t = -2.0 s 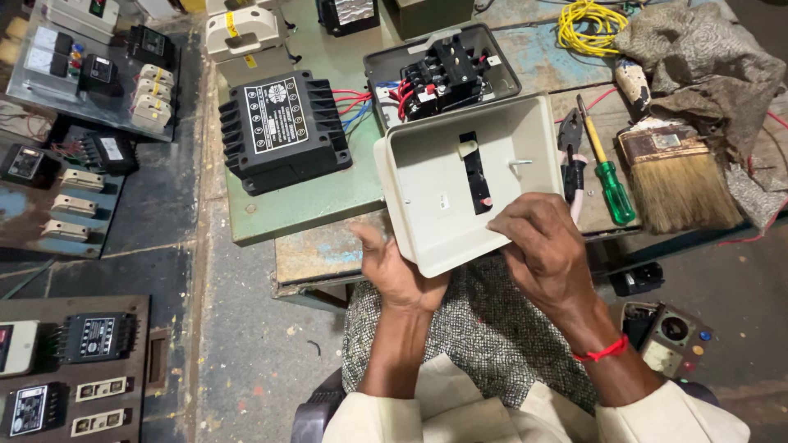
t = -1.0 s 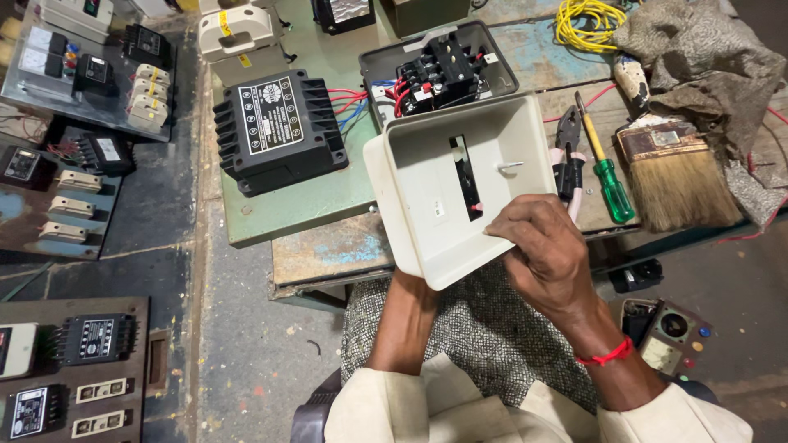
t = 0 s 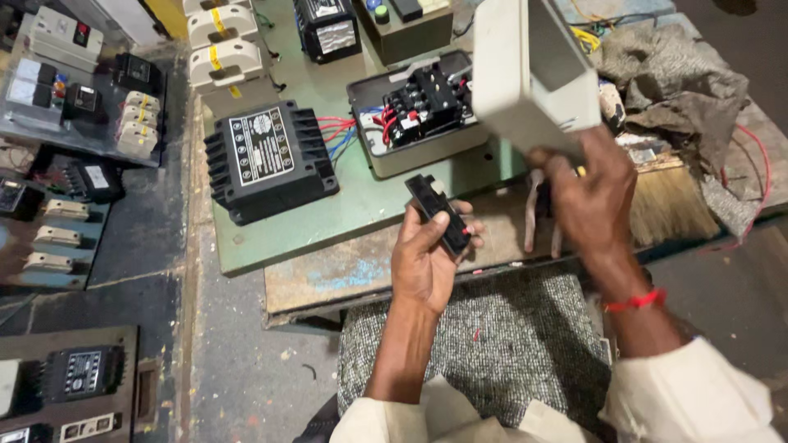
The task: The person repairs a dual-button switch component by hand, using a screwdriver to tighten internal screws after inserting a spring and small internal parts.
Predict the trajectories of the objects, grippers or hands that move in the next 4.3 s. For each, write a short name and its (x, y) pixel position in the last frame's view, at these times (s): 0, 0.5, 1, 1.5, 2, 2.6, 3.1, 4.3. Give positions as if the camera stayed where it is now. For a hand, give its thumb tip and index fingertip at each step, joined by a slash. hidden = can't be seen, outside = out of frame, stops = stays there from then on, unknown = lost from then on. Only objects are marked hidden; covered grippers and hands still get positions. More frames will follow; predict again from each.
black dual-button switch housing: (438, 217) (449, 211) (447, 211) (447, 212) (449, 218) (434, 218) (404, 224) (402, 226)
green-handled screwdriver with yellow shaft: (585, 184) (585, 184) (585, 184) (580, 179) (637, 196) (496, 242) (494, 262) (517, 252)
small cream plastic tab: (438, 188) (449, 192) (449, 194) (451, 194) (453, 198) (432, 194) (401, 203) (406, 211)
left hand: (442, 216)/(438, 198) (446, 210)/(460, 191) (446, 213)/(457, 192) (446, 215)/(457, 196) (445, 220)/(459, 202) (422, 218)/(443, 198) (392, 226)/(412, 185) (393, 213)/(408, 190)
right hand: (549, 160)/(548, 147) (534, 102)/(550, 89) (592, 132)/(595, 123) (582, 205)/(594, 193) (674, 219)/(654, 198) (501, 263)/(485, 239) (496, 277)/(497, 249) (531, 274)/(541, 246)

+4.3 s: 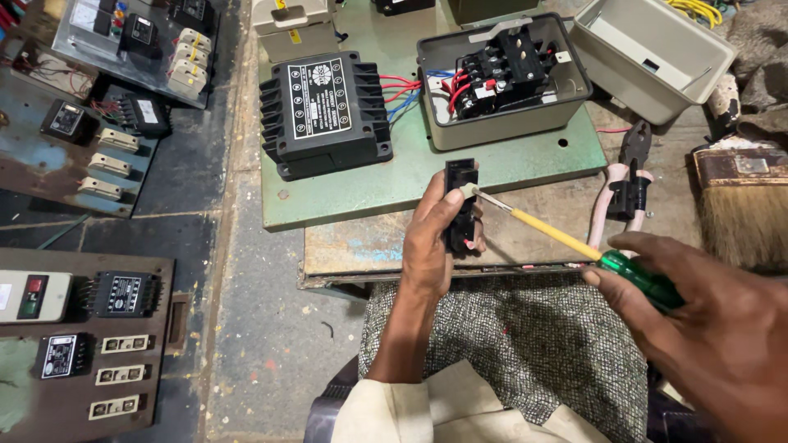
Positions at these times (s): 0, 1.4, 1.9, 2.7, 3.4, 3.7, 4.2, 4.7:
black dual-button switch housing: (462, 207) (452, 195) (451, 199) (451, 200) (447, 201) (443, 202) (434, 205) (431, 204)
green-handled screwdriver with yellow shaft: (591, 252) (577, 250) (573, 246) (572, 245) (574, 236) (569, 232) stops
small cream plastic tab: (468, 191) (465, 197) (463, 194) (465, 193) (464, 192) (457, 189) stops
left hand: (456, 191)/(472, 168) (452, 188)/(458, 168) (448, 189)/(445, 177) (444, 205)/(445, 176) (444, 199)/(443, 177) (438, 197)/(439, 176) (423, 195)/(431, 172) (419, 194)/(429, 173)
right hand: (605, 279)/(617, 248) (591, 266)/(604, 253) (597, 254)/(599, 259) (594, 255)/(598, 240) (583, 250)/(599, 225) (580, 248)/(593, 230) stops

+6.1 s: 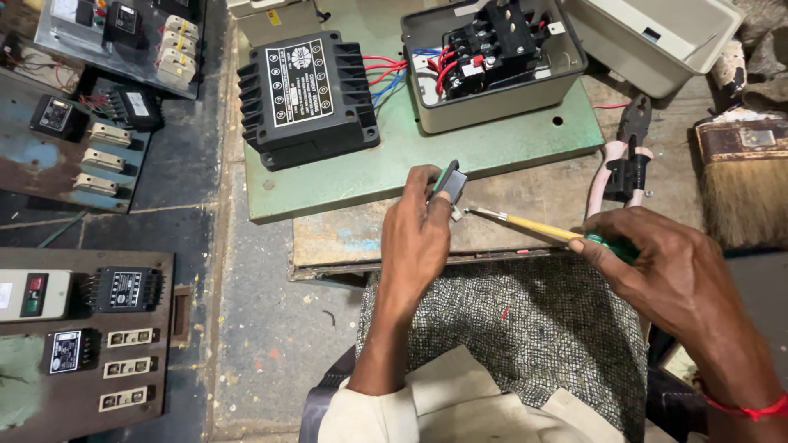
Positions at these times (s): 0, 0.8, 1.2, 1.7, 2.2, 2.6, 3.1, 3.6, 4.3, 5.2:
black dual-button switch housing: (448, 188) (459, 210) (479, 208) (464, 210) (457, 222) (488, 211) (504, 211) (512, 210) stops
green-handled screwdriver with yellow shaft: (564, 235) (572, 236) (580, 238) (574, 203) (555, 190) (571, 180) stops
left hand: (441, 193)/(437, 173) (449, 208)/(458, 186) (464, 210)/(470, 204) (451, 206)/(461, 190) (442, 207)/(459, 187) (478, 213)/(477, 180) (480, 205)/(490, 177) (489, 204)/(488, 198) (481, 200)/(483, 196) (477, 202)/(482, 184)
right hand: (575, 246)/(592, 230) (592, 250)/(608, 240) (595, 250)/(607, 242) (591, 218)/(603, 204) (555, 206)/(576, 175) (478, 240)/(503, 185) (503, 242)/(516, 182) (515, 241)/(517, 185) (536, 226)/(511, 190) (520, 233)/(525, 178)

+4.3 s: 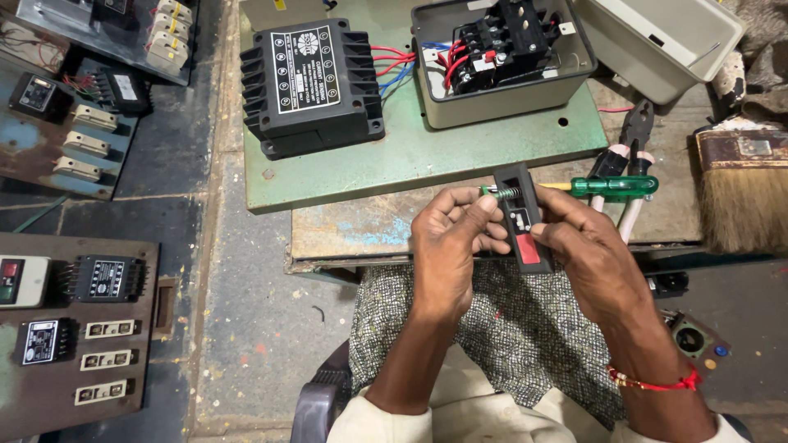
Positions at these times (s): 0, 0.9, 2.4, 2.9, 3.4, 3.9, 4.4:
black dual-button switch housing: (522, 218) (523, 212) (536, 206) (593, 181) (689, 173) (698, 174) (697, 177)
green push button with spring: (496, 192) (487, 196) (466, 129) stops
dirty grey-brown cloth rag: (767, 59) (767, 59) (767, 59) (767, 59) (767, 59) outside (750, 147)
left hand: (488, 199)/(490, 196) (484, 201)/(488, 184) (432, 145)/(438, 116) (612, 175)/(623, 156) (699, 158)/(708, 141) (681, 152)/(706, 154) (697, 169)/(727, 158)
right hand: (541, 228)/(516, 191) (526, 234)/(532, 179) (553, 217)/(544, 179) (616, 202)/(603, 168) outside outside (761, 190)/(777, 151)

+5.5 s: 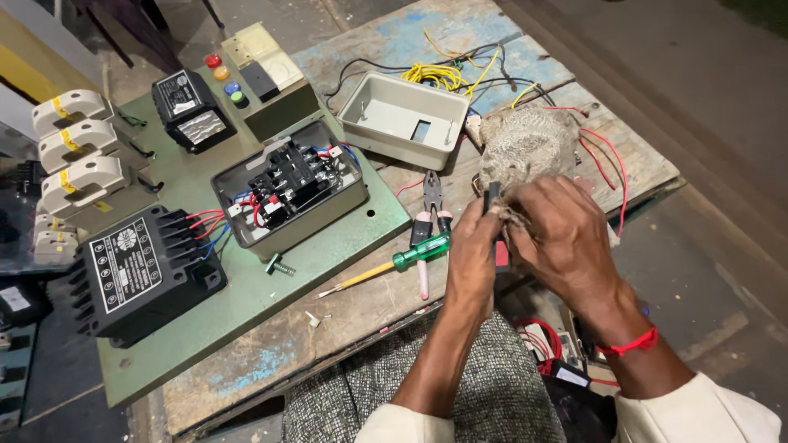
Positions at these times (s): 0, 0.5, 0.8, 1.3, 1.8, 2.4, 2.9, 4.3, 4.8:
left hand: (497, 208)/(512, 199) (488, 214)/(503, 198) (483, 224)/(490, 199) (485, 219)/(495, 200) (482, 217)/(491, 195) (506, 227)/(488, 192) (508, 230)/(490, 192) (500, 228)/(497, 210) (502, 232)/(493, 206)
right hand: (513, 220)/(512, 197) (505, 211)/(514, 197) (506, 229)/(500, 209) (508, 231)/(499, 207) (506, 224)/(498, 195) (512, 216)/(504, 202) (510, 221)/(509, 208) stops

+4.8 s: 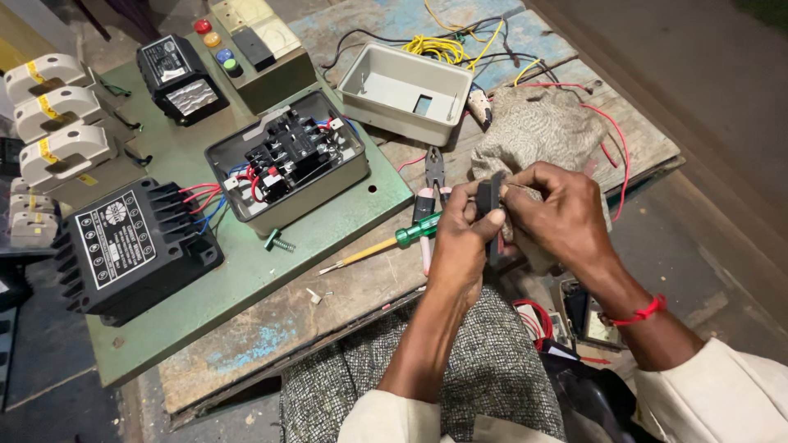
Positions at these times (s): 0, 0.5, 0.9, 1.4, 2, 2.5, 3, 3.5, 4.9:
black dual-button switch housing: (491, 213) (493, 208) (490, 203) (491, 209) (488, 206) (491, 208) (493, 208) (494, 212) (459, 208)
green-handled screwdriver with yellow shaft: (390, 241) (390, 241) (390, 241) (390, 241) (390, 241) (390, 241) (390, 241) (390, 241) (467, 133)
dirty grey-brown cloth rag: (538, 141) (536, 141) (537, 140) (534, 141) (539, 139) (542, 139) (539, 140) (538, 139) (504, 210)
left hand: (504, 216)/(495, 190) (506, 209)/(494, 179) (501, 204)/(490, 172) (501, 208)/(491, 176) (491, 202)/(484, 170) (501, 205)/(491, 170) (504, 205)/(494, 171) (496, 196)/(500, 173) (469, 202)/(468, 185)
right hand: (511, 192)/(510, 194) (509, 196)/(509, 181) (509, 196)/(507, 178) (528, 194)/(508, 180) (508, 199)/(504, 183) (507, 194)/(508, 177) (517, 194)/(516, 178) (514, 195)/(514, 183) (476, 158)/(463, 128)

